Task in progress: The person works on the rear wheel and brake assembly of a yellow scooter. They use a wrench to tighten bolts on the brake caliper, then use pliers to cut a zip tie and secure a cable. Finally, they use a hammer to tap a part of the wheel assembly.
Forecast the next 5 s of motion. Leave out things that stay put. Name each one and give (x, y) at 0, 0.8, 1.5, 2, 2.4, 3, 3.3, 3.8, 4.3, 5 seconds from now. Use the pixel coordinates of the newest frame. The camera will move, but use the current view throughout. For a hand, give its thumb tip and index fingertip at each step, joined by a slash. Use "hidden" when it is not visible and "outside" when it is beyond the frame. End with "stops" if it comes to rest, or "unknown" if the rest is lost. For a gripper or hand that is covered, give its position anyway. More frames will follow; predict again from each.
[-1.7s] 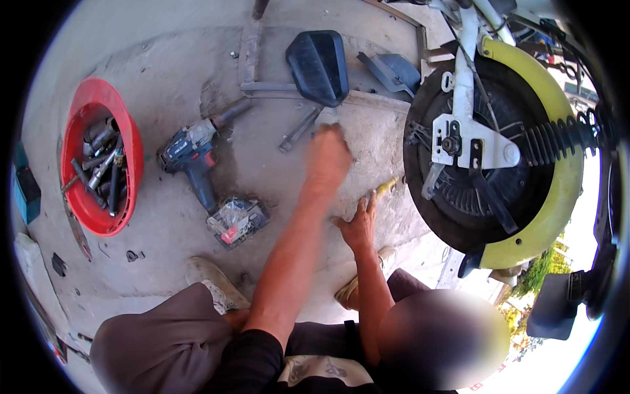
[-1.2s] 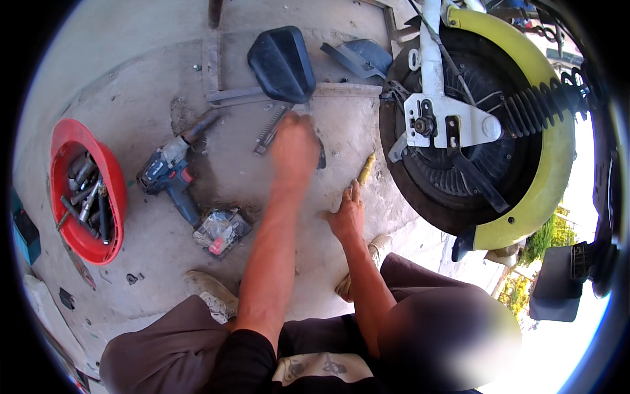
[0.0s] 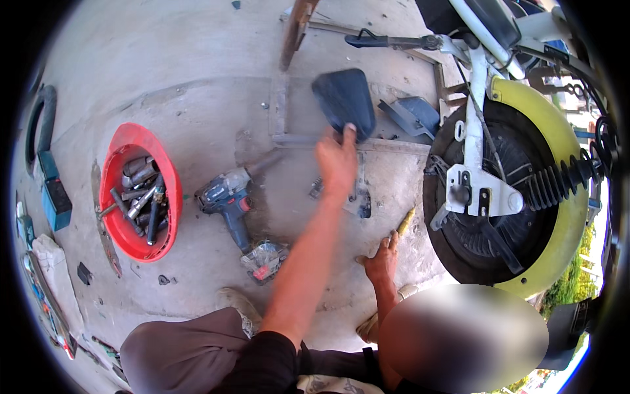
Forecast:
black plastic cover: (345, 102) (315, 68) stops
grey slotted metal plate: (358, 191) (358, 191) (358, 191) (358, 191) (357, 191) (372, 198) stops
left hand: (350, 127)/(344, 133) (339, 130)/(343, 124) (323, 178)/(314, 170) (345, 200)/(327, 191) (341, 193)/(333, 192) (341, 192)/(334, 185) (350, 196)/(346, 190) (431, 175)/(431, 163) (456, 175)/(460, 167) (457, 176)/(461, 164)
right hand: (360, 261)/(387, 240) (358, 261)/(384, 240) (360, 261)/(386, 240) (358, 259)/(385, 237) (359, 258)/(386, 237) (358, 258)/(385, 236) (358, 255)/(385, 234) (432, 247)/(425, 239) (452, 257)/(438, 254) (447, 254)/(466, 245)

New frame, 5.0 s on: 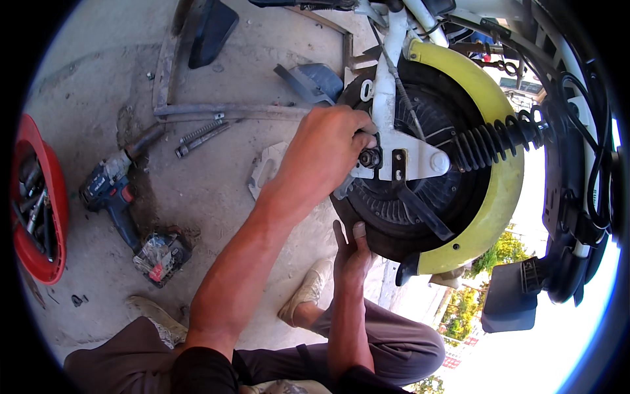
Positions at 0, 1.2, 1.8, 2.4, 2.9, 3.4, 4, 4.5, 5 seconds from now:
left hand: (365, 139)/(369, 126) (365, 138)/(369, 127) (363, 140)/(372, 129) (360, 139)/(372, 129) (363, 138)/(372, 124) (363, 139)/(364, 128) (364, 146)/(361, 139) (371, 161)/(365, 146) (365, 179)/(365, 145)
right hand: (358, 226)/(379, 214) (357, 224)/(379, 215) (357, 224)/(380, 214) (356, 224)/(380, 215) (357, 224)/(379, 217) (364, 226)/(384, 220) (361, 227)/(391, 218) (362, 230)/(389, 218) (366, 232)/(384, 223)

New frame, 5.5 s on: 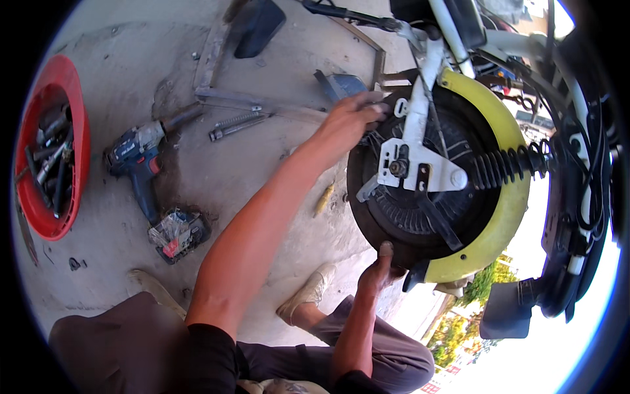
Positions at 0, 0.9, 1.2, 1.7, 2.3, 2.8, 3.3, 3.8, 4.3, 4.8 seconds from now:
left hand: (379, 107)/(383, 97) (381, 126)/(384, 124) (393, 106)/(401, 105) (400, 102)/(402, 109) (397, 103)/(395, 106) (402, 109)/(401, 109) (392, 114)/(395, 103) (377, 95)/(382, 103) (368, 88)/(361, 91) (376, 93)/(377, 102)
right hand: (385, 243)/(407, 239) (388, 245)/(407, 240) (388, 244)/(407, 240) (361, 247)/(369, 249) (338, 223)/(343, 239) (316, 255)/(327, 263) (431, 326)/(452, 334) (449, 357)/(440, 349) (320, 236)/(347, 222) (348, 245)/(363, 240)

